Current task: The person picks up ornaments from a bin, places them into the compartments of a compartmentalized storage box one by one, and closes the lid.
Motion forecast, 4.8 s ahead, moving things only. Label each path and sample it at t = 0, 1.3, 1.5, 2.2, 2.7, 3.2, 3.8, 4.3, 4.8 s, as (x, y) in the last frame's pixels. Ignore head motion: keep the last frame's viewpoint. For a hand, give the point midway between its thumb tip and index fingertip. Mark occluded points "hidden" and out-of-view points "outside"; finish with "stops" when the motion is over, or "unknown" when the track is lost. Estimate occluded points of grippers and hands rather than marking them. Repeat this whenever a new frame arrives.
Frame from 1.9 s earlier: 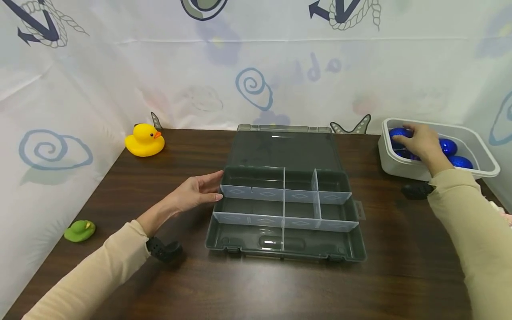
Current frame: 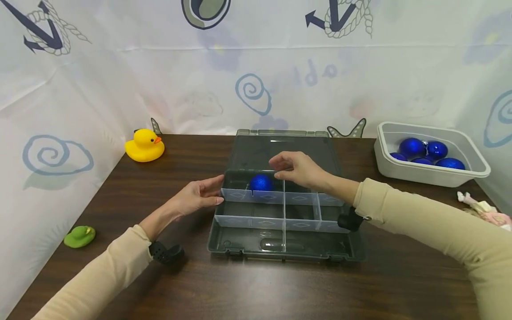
shiny blue ball ornament: (398, 157) (398, 157) (398, 154) (400, 132) (324, 163) (304, 179) (301, 185) stops
right hand: (268, 169) (387, 151) (387, 153) (392, 126) (322, 156) (300, 174) (306, 167) (376, 124) (404, 129)

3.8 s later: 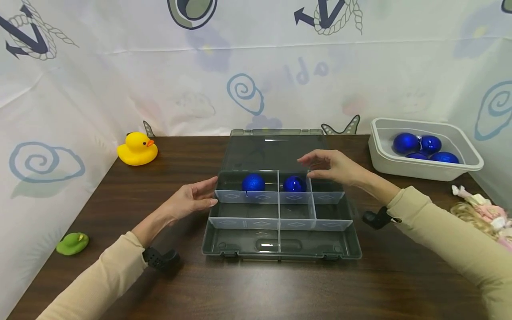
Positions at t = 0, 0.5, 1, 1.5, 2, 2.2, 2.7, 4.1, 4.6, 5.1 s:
matte blue ball ornament: (406, 144) (406, 144) (406, 144) (407, 144) (398, 145) (397, 145) (396, 133) (323, 181) (324, 185) (324, 185)
right hand: (299, 167) (369, 121) (398, 126) (399, 130) (393, 137) (393, 138) (392, 126) (318, 176) (325, 165) (400, 129)

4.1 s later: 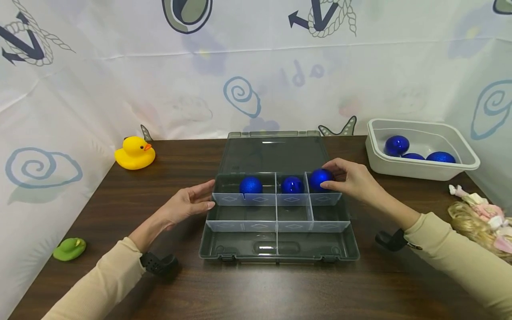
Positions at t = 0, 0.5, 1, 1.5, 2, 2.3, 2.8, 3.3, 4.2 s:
shiny blue ball ornament: (397, 146) (397, 146) (397, 146) (408, 145) (399, 147) (396, 147) (395, 147) (395, 145) (330, 127)
right hand: (315, 177) (321, 166) (395, 129) (401, 134) (397, 136) (393, 139) (392, 141) (391, 138) (328, 122)

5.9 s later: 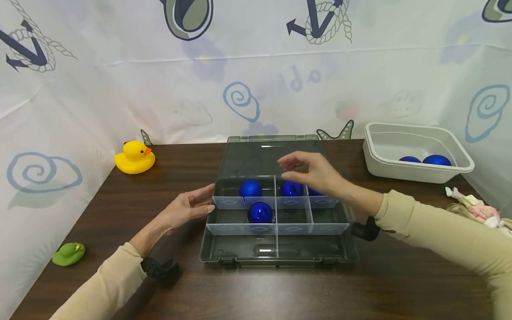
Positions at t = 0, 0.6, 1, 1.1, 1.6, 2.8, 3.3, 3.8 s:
shiny blue ball ornament: (410, 160) (410, 160) (410, 160) (410, 160) (405, 159) (322, 163) (296, 204) (294, 214)
right hand: (277, 170) (388, 142) (394, 152) (396, 151) (399, 159) (321, 156) (290, 199) (293, 201)

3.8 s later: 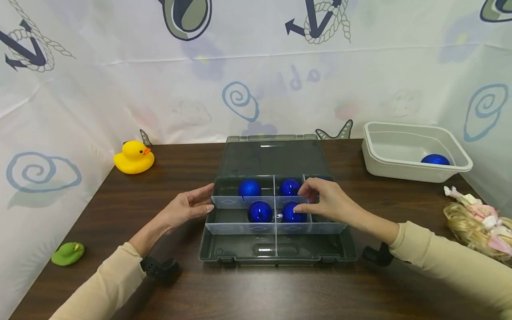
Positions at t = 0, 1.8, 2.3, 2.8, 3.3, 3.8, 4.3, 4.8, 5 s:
glittery blue ball ornament: (435, 160) (435, 160) (416, 150) (399, 141) (382, 132) (330, 181) (325, 205) (323, 213) (323, 213)

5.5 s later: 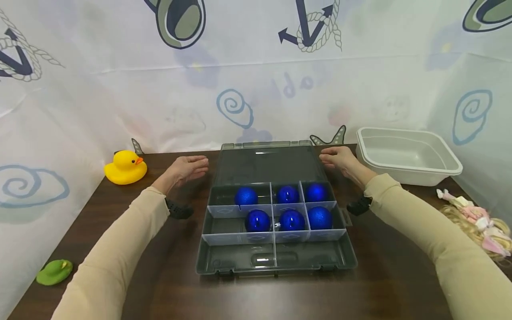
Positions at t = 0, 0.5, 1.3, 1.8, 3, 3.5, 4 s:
gray compartment storage box with hinged lid: (274, 211) (274, 211) (274, 200) (275, 207) (267, 178) stops
left hand: (200, 161) (209, 160) (203, 145) (191, 169) (201, 180) (204, 182) (206, 184)
right hand: (315, 155) (310, 154) (324, 136) (345, 161) (320, 174) stops

